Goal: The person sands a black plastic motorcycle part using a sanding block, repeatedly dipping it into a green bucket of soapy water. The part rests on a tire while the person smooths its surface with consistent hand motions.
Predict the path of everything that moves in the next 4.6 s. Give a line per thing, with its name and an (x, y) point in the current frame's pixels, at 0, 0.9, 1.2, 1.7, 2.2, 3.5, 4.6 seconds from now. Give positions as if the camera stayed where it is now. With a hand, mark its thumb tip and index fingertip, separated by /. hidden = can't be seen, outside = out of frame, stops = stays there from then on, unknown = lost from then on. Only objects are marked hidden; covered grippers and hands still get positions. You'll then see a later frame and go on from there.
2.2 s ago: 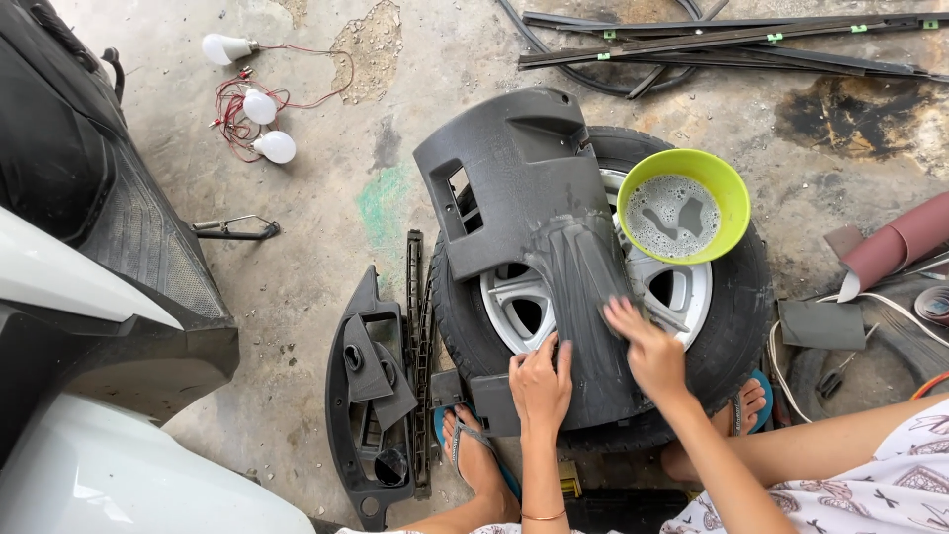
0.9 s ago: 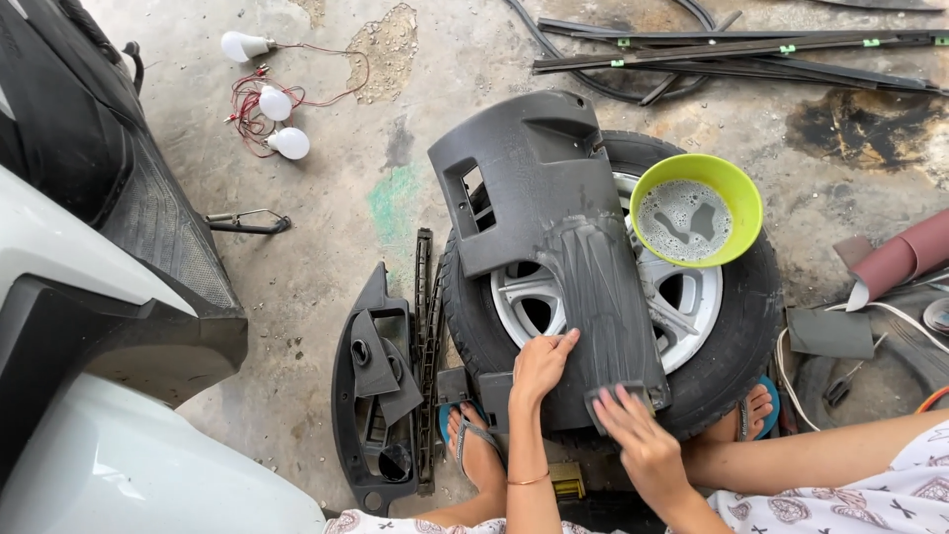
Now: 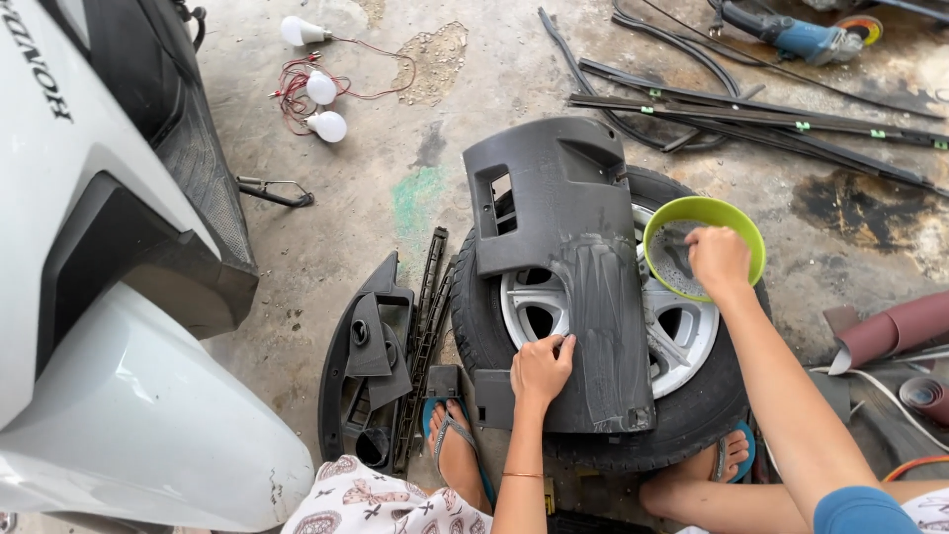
yellow sanding block with grey sandpaper: (682, 246) (608, 427) (607, 407) (613, 437) (616, 429) (650, 397) (632, 327)
left hand: (571, 341)/(568, 351) (572, 351)/(572, 354) (573, 349)/(575, 352) (575, 348)/(576, 352) (576, 347)/(579, 351) (582, 345)/(582, 350) (576, 347)/(582, 366)
right hand: (694, 247)/(688, 244) (610, 447)/(586, 412) (620, 438)/(581, 394) (621, 460)/(588, 431) (622, 444)/(589, 424) (656, 421)/(640, 387) (638, 341)/(615, 317)

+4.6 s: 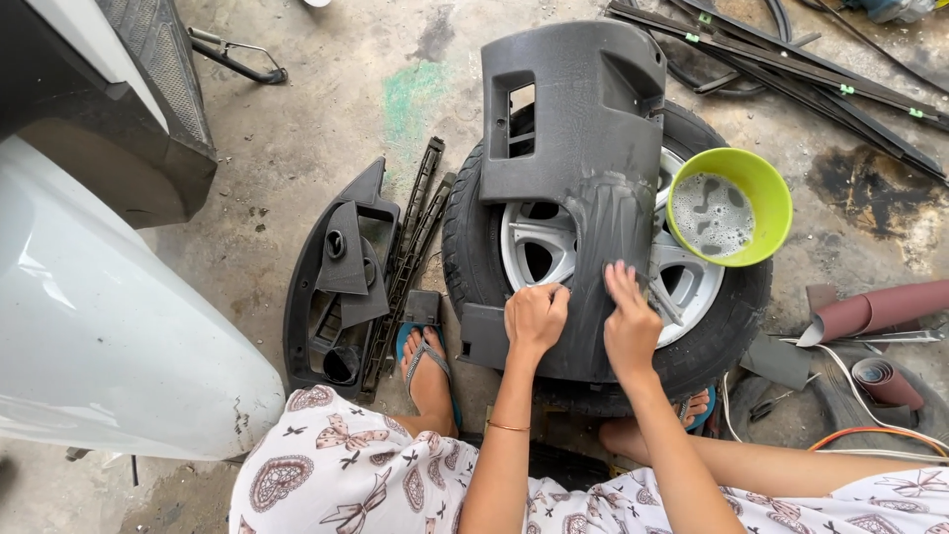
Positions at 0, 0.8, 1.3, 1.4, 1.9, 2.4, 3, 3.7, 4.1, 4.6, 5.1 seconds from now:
black plastic panel: (587, 184) (593, 185) (595, 182) (594, 184) (597, 182) (598, 183) (609, 184) (610, 188) (609, 187) (609, 189) (578, 174)
yellow sanding block with grey sandpaper: (623, 282) (608, 327) (597, 306) (594, 359) (610, 345) (619, 335) (620, 373) (655, 327) (659, 323) (663, 312) (640, 313)
left hand: (561, 294)/(563, 312) (542, 286)/(545, 303) (543, 293)/(543, 311) (544, 291)/(544, 311) (545, 292)/(544, 311) (548, 293)/(546, 311) (547, 291)/(547, 316) (549, 296)/(548, 316) (554, 294)/(553, 312) (551, 295)/(551, 312) (551, 286)/(554, 306)
right hand: (626, 297)/(608, 269) (617, 359)/(585, 315) (601, 331)/(569, 298) (595, 391)/(560, 358) (613, 368)/(581, 335) (617, 356)/(590, 321) (619, 390)/(593, 357) (660, 349)/(652, 316) (660, 343)/(654, 311) (665, 332)/(663, 307) (643, 332)/(627, 301)

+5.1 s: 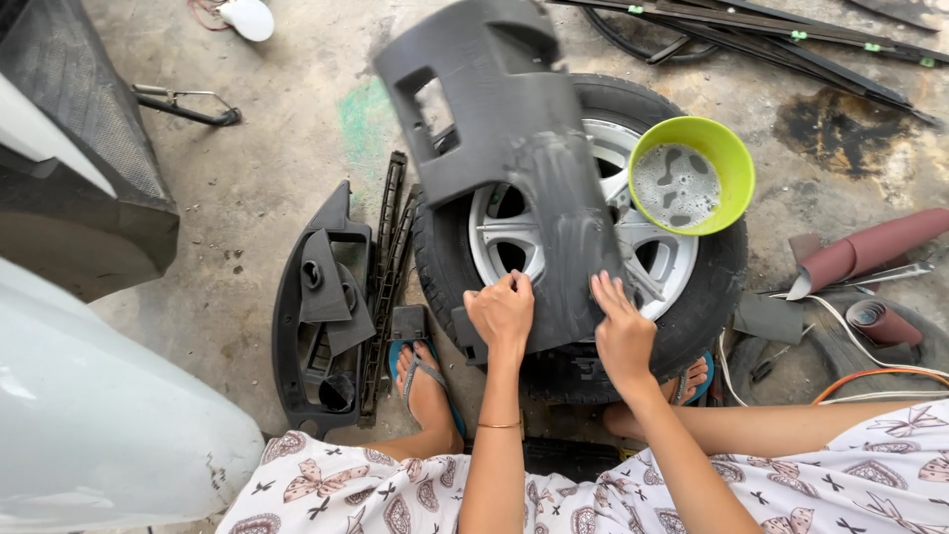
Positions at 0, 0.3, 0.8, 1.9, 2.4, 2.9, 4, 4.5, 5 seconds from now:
black plastic panel: (522, 160) (496, 168) (495, 166) (502, 178) (510, 183) (494, 200) (492, 207) (515, 189) (541, 204)
yellow sanding block with grey sandpaper: (608, 289) (586, 225) (565, 227) (597, 297) (577, 340) (633, 284) (619, 313) (602, 359) (602, 388)
left hand: (513, 276)/(520, 295) (508, 276)/(517, 296) (505, 275)/(515, 298) (507, 285)/(515, 305) (507, 288)/(518, 311) (510, 294)/(526, 314) (445, 216)/(452, 207) (463, 189)/(467, 187) (494, 189)/(494, 188)
right hand: (614, 308)/(592, 279) (592, 257)/(571, 224) (568, 246)/(538, 218) (597, 322)/(570, 287) (583, 362)/(548, 336) (639, 295)/(650, 283) (623, 312)/(626, 302) (607, 357)/(611, 347) (611, 388)/(612, 377)

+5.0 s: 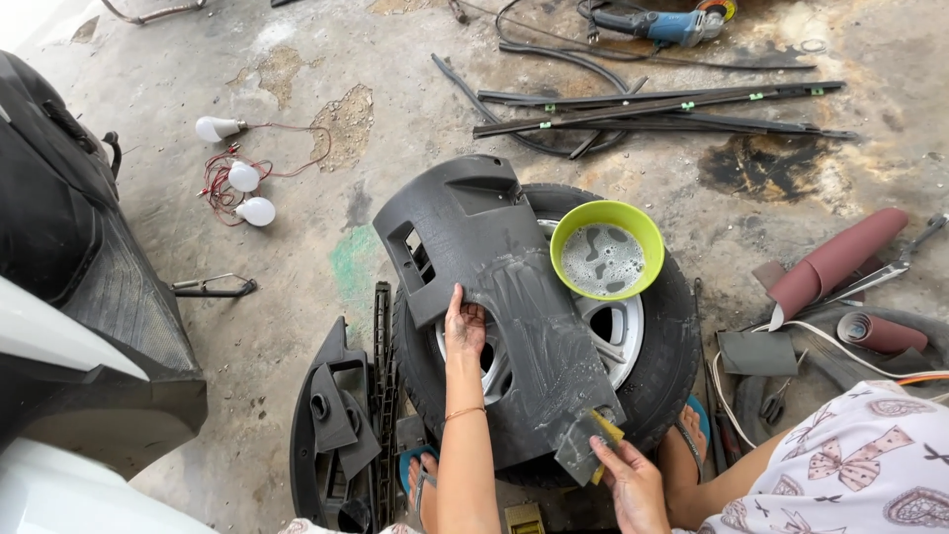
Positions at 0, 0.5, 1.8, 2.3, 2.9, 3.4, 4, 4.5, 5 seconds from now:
black plastic panel: (504, 288) (521, 298) (522, 297) (521, 295) (520, 296) (519, 294) (508, 286) (506, 284) (505, 279)
yellow sanding block with grey sandpaper: (589, 446) (652, 369) (588, 418) (578, 440) (572, 372) (585, 421) (577, 428) (543, 276) (575, 309)
left hand: (459, 285)/(461, 284) (510, 360)/(519, 387) (527, 389)/(532, 428) (530, 388)/(537, 425) (531, 389)/(540, 423) (513, 387)/(533, 395) (495, 383)/(511, 384) (538, 375)/(541, 377) (540, 375)/(540, 375)
right hand: (595, 444)/(597, 433) (658, 388)/(659, 360) (591, 435)/(572, 403) (595, 465)/(561, 431) (579, 397)/(552, 362) (600, 449)/(563, 411) (591, 453)/(547, 422) (559, 299)/(527, 281) (587, 325)/(560, 300)

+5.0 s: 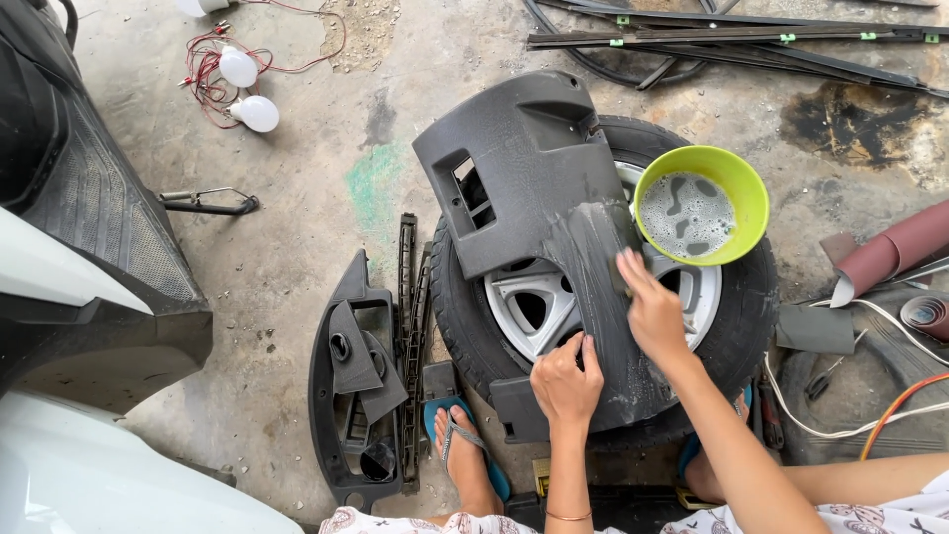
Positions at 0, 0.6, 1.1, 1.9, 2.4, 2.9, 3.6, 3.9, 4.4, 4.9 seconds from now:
black plastic panel: (555, 228) (555, 227) (556, 234) (554, 236) (561, 237) (557, 247) (531, 231) (528, 226) (524, 226) (521, 219)
yellow sanding block with grey sandpaper: (630, 268) (656, 327) (667, 388) (646, 427) (633, 417) (587, 353) (549, 397) (542, 355) (533, 335) (542, 337)
left hand: (587, 339)/(584, 337) (586, 341)/(582, 339) (584, 346)/(578, 340) (579, 344)/(574, 340) (578, 346)/(578, 347) (589, 342)/(584, 323) (569, 409)/(577, 374) (560, 368)/(566, 335) (554, 346)/(553, 317) (561, 340)/(563, 311)
right hand: (641, 287)/(616, 258) (671, 344)/(640, 314) (686, 405)/(665, 374) (660, 447)/(631, 418) (641, 433)/(613, 407) (594, 354)/(593, 333) (612, 329)/(599, 321) (611, 327)/(598, 321) (610, 323)/(598, 316) (606, 321)/(593, 311)

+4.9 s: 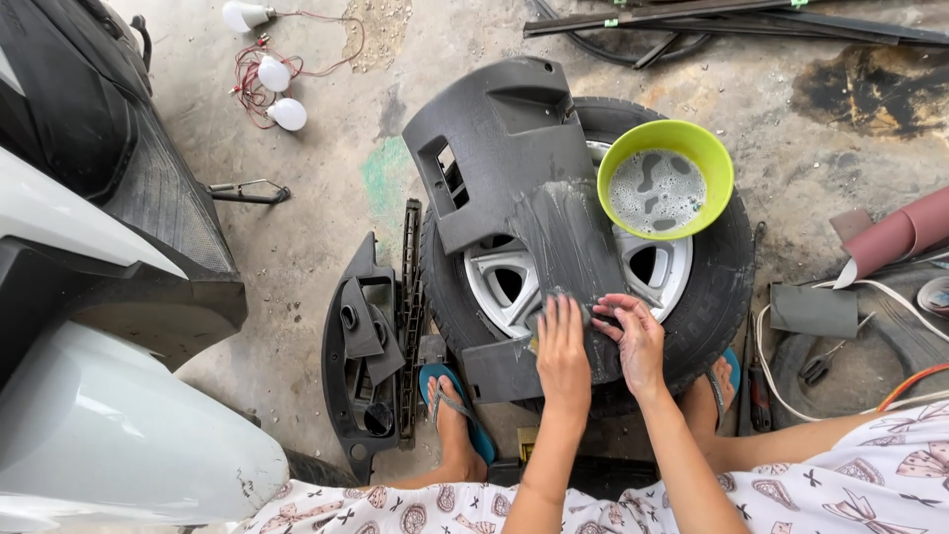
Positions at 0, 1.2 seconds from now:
yellow sanding block with grey sandpaper: (553, 323) (583, 313)
left hand: (572, 327)/(574, 299) (580, 329)/(580, 320)
right hand: (618, 309)/(606, 299) (592, 309)/(597, 308)

